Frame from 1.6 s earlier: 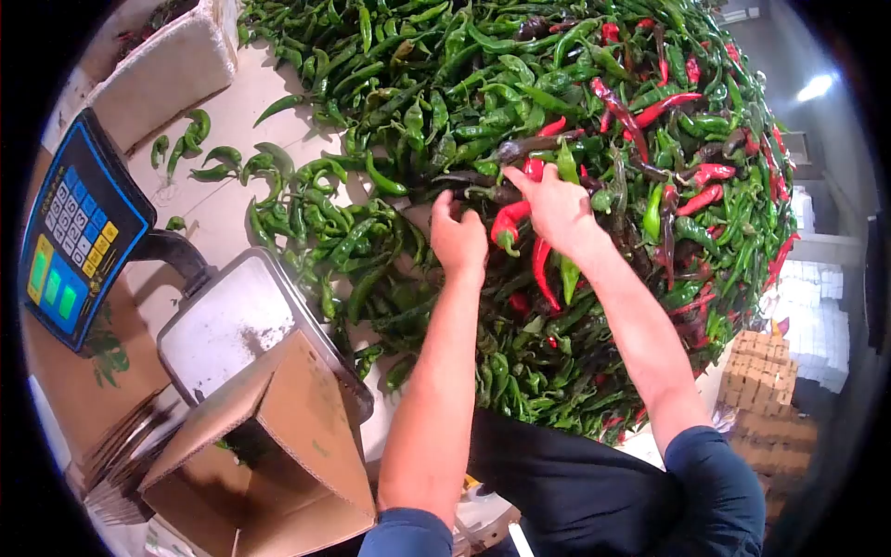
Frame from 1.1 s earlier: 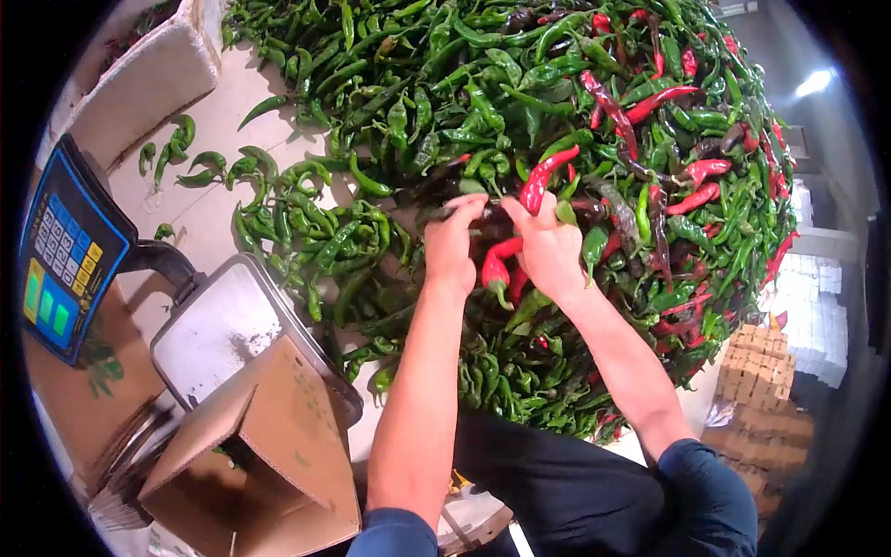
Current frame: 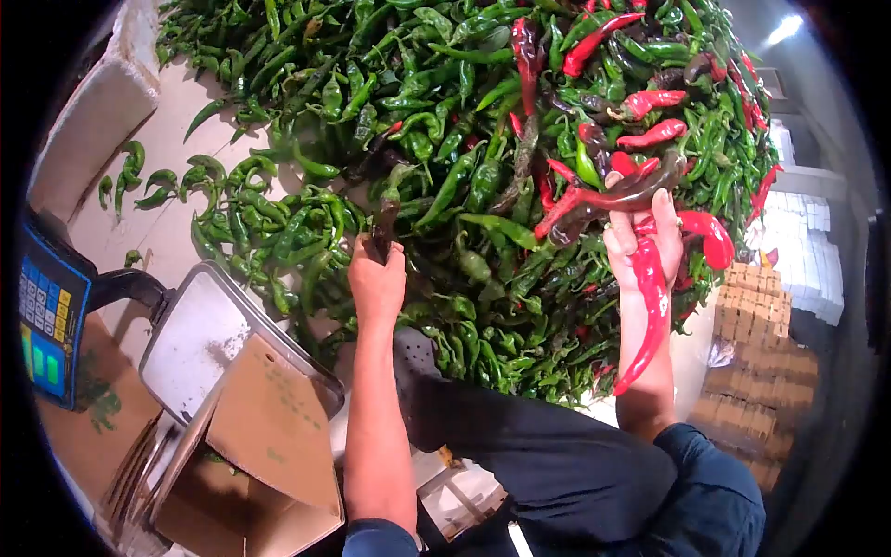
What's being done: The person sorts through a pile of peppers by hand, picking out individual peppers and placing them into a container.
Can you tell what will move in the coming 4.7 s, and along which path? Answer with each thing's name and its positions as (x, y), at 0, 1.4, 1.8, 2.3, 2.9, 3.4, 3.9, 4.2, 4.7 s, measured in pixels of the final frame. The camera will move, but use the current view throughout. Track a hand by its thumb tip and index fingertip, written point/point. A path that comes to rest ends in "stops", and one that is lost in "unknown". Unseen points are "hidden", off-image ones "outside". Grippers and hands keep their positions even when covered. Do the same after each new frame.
bunch of red peppers: (640, 230) (485, 241) (480, 234) (458, 234) (397, 286) hidden hidden hidden hidden
bunch of dark green-brown peppers: (381, 227) (383, 308) (362, 307) (351, 318) (300, 288) hidden hidden hidden hidden
left hand: (395, 245)/(389, 243) (412, 337)/(409, 279) (403, 349)/(387, 270) (393, 351)/(359, 282) (368, 317)/(350, 298) unknown
right hand: (667, 194)/(639, 164) (463, 238)/(419, 215) (464, 240)/(406, 220) (428, 240)/(380, 213) (343, 308)/(319, 267) unknown

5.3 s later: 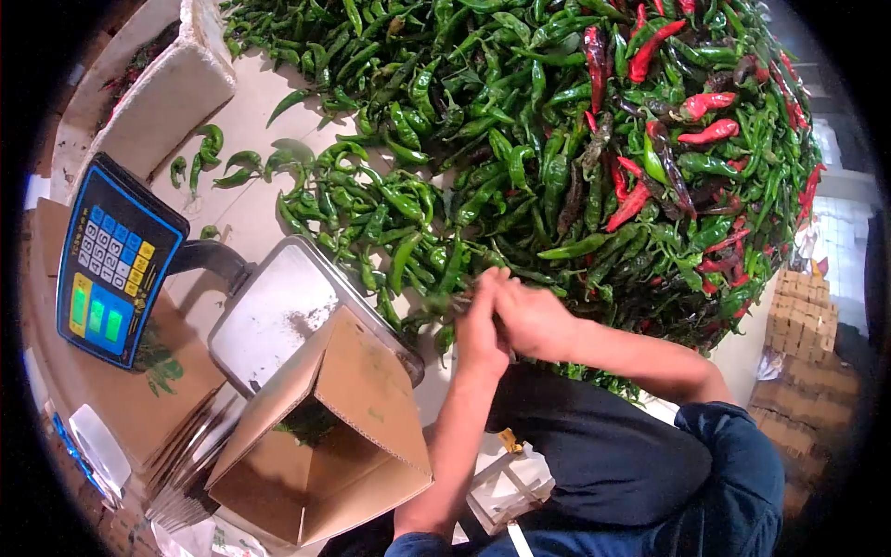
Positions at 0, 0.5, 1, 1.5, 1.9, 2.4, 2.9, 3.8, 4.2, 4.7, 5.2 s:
bunch of dark brownish peppers: (457, 302) (461, 315) (455, 318) (453, 324) (452, 312) (429, 278) (428, 232) (499, 295) (456, 297) (471, 313) (471, 309)
mottled green-brown pepper: (596, 145) (596, 145) (596, 145) (596, 145) (596, 145) (596, 145) (596, 145) (596, 145) (596, 145) (621, 140) (515, 283)
left hand: (480, 278)/(499, 272) (477, 302)/(474, 296) (467, 304)/(471, 304) (469, 308)/(469, 308) (466, 296)/(464, 293) (448, 263)/(444, 268) (454, 221)/(443, 214) (538, 321)/(502, 289) (499, 297)/(467, 272) (519, 314)/(485, 287) (516, 311)/(494, 290)
right hand: (500, 321)/(492, 291) (478, 178)/(478, 166) (454, 129)/(463, 121) (439, 127)/(437, 122) (430, 155)/(422, 146) (461, 183)/(475, 167) (464, 222)/(466, 202) (500, 317)/(494, 286) (512, 230)/(524, 178) (599, 144)/(611, 109) (511, 297)/(507, 263)

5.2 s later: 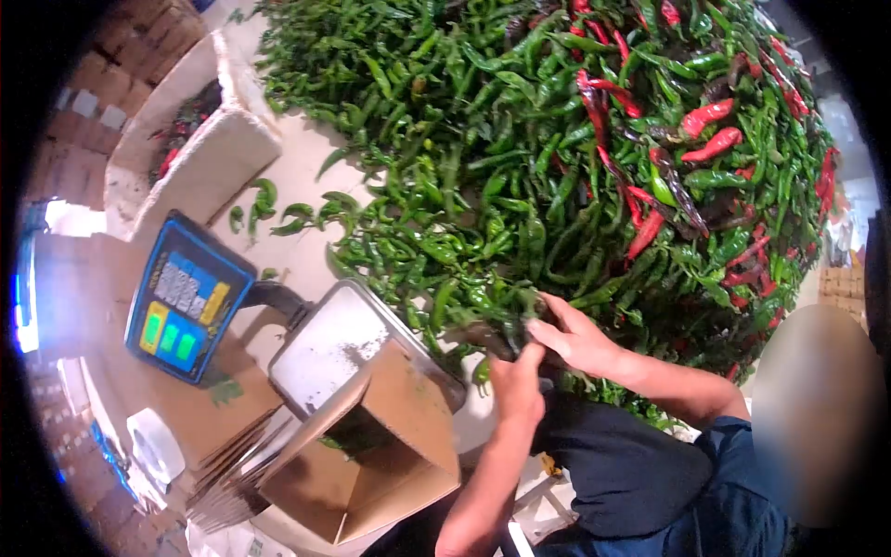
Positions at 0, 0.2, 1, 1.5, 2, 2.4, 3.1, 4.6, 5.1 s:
bunch of dark brownish peppers: (498, 338) (528, 341) hidden hidden hidden hidden hidden hidden hidden
mottled green-brown pepper: (529, 313) (548, 330) hidden hidden hidden hidden hidden hidden hidden
bright red tapered pepper: (706, 117) (706, 117) (706, 117) (706, 117) (706, 117) (706, 117) (706, 117) (577, 158) (576, 157)
bunch of red and dark peppers: hidden hidden hidden (590, 89) (583, 98) (601, 90) (581, 146) (581, 225) (589, 231)
left hand: (538, 338)/(520, 321) (562, 346)/(543, 331) (306, 412)/(299, 337) (578, 401)/(585, 389) (527, 378)/(533, 368) (535, 390)/(540, 383) (560, 333)/(514, 291) (587, 201)/(579, 189) (587, 200)/(588, 193)
right hand: (531, 326)/(530, 296) (540, 338)/(527, 328) (480, 218)/(485, 201) (585, 115)/(622, 67) (611, 100)/(615, 91) (618, 100)/(623, 97) (601, 149)/(603, 127) (601, 186)/(598, 151) (600, 199)/(594, 181)

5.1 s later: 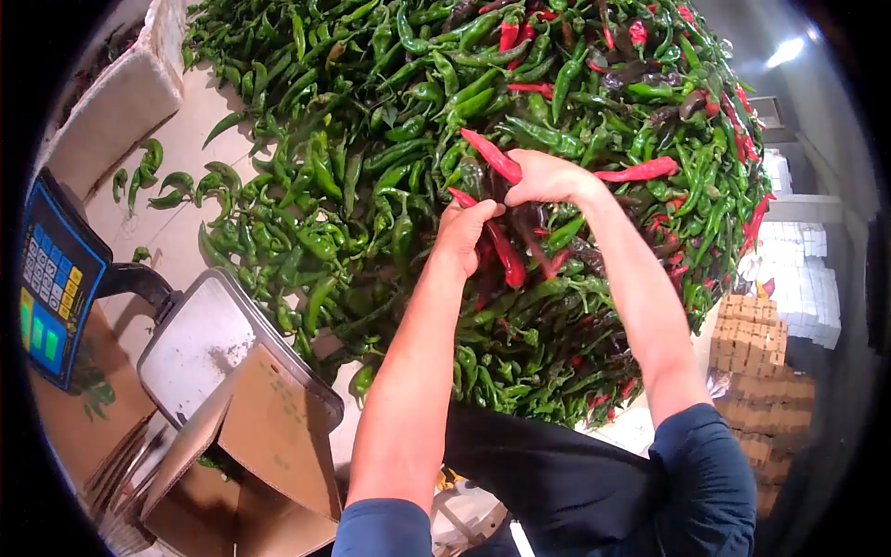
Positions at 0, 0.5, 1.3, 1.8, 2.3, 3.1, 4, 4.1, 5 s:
bright red tapered pepper: (493, 156) (478, 165) (632, 145) (458, 243) (436, 249) (404, 246) hidden hidden hidden
bunch of red and dark peppers: (494, 240) (481, 255) (407, 289) (407, 323) (381, 349) (378, 334) hidden hidden hidden
long dark reddish-green pepper: (530, 240) (535, 262) (591, 251) (486, 352) (460, 356) (458, 383) hidden hidden hidden
dark red pepper: hidden hidden (448, 280) (426, 289) (375, 288) (375, 288) hidden hidden hidden
left hand: (498, 204)/(500, 197) (486, 225)/(460, 202) (372, 253)/(379, 230) (376, 295)/(376, 254) (367, 335)/(353, 295) (374, 303)/(368, 293) unknown
right hand: (513, 205)/(508, 184) (502, 227)/(477, 189) (587, 192)/(587, 167) (441, 307)/(434, 293) (431, 314)/(422, 293) (394, 306)/(393, 303) unknown

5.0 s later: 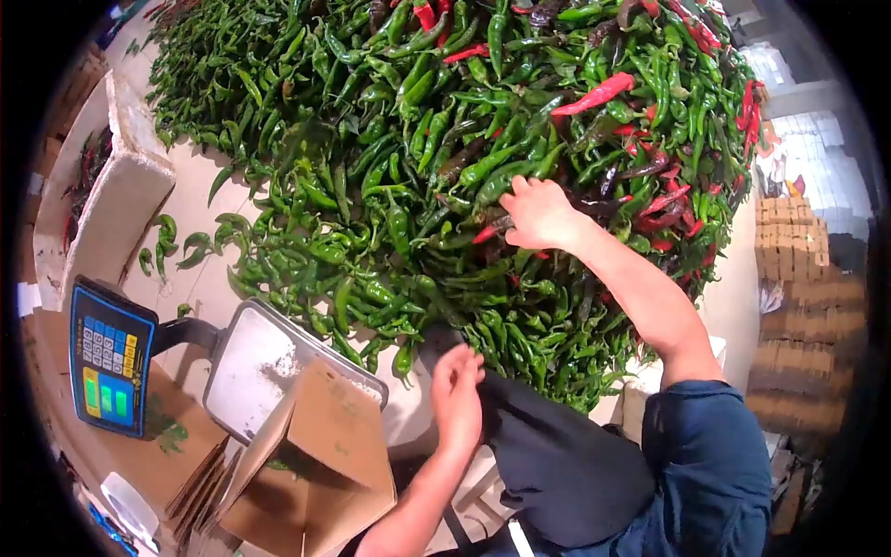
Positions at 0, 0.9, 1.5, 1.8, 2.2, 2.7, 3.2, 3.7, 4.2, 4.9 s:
bunch of red and mottled peppers: (498, 228) (517, 295) (589, 212) (551, 228) (555, 264) (593, 261) (567, 243) (566, 243) (573, 232) (585, 218)
bunch of dark red-tipped peppers: (459, 163) (465, 157) (452, 249) (523, 292) (517, 291) (516, 272) (513, 257) (521, 256) (533, 229) (548, 205)
left hand: (470, 359)/(464, 347) (460, 167)/(452, 183) (403, 244)/(389, 233) (519, 252)/(500, 225) (516, 248)/(504, 230) (538, 247)/(536, 237) (533, 230)/(524, 235) (531, 254)/(523, 239) (551, 222)/(543, 223) (562, 203)/(553, 189)
right hand: (513, 234)/(518, 206) (544, 290)/(534, 270) (580, 233)/(581, 212) (567, 241)/(568, 212) (563, 273)/(561, 242) (582, 274)/(576, 254) (553, 265)/(558, 255) (553, 257)/(553, 244) (564, 253)/(556, 239) (572, 234)/(565, 216)

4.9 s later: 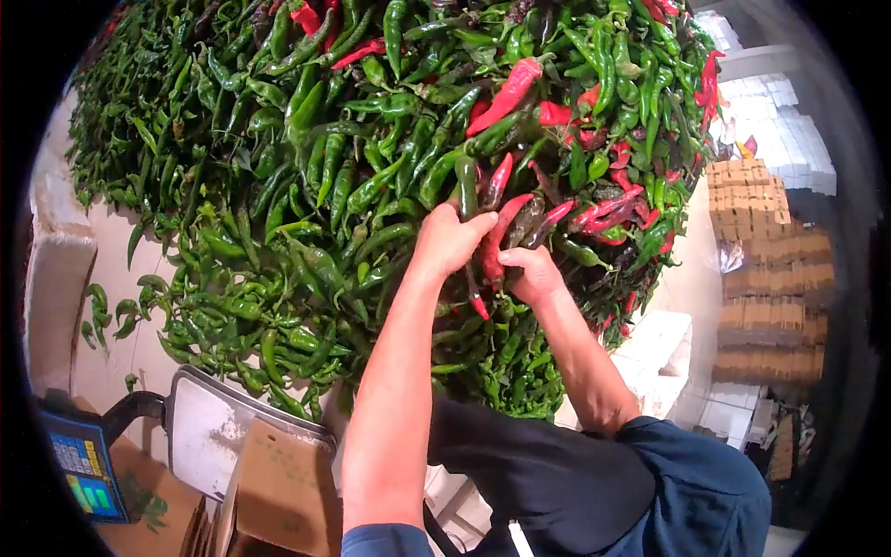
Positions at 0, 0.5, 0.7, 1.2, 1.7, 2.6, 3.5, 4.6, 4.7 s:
bunch of red and mottled peppers: (518, 231) (482, 353) (453, 382) (529, 456) (498, 533) hidden hidden hidden hidden
bunch of dark red-tipped peppers: (471, 223) (420, 307) (383, 327) (589, 460) (578, 536) hidden hidden hidden hidden
left hand: (488, 219)/(477, 200) (439, 354)/(413, 301) (406, 375)/(380, 308) (498, 479)/(501, 488) outside unknown
right hand: (503, 255)/(494, 231) (469, 387)/(457, 315) (444, 401)/(420, 316) (554, 389)/(493, 380) (567, 526)/(455, 418) unknown

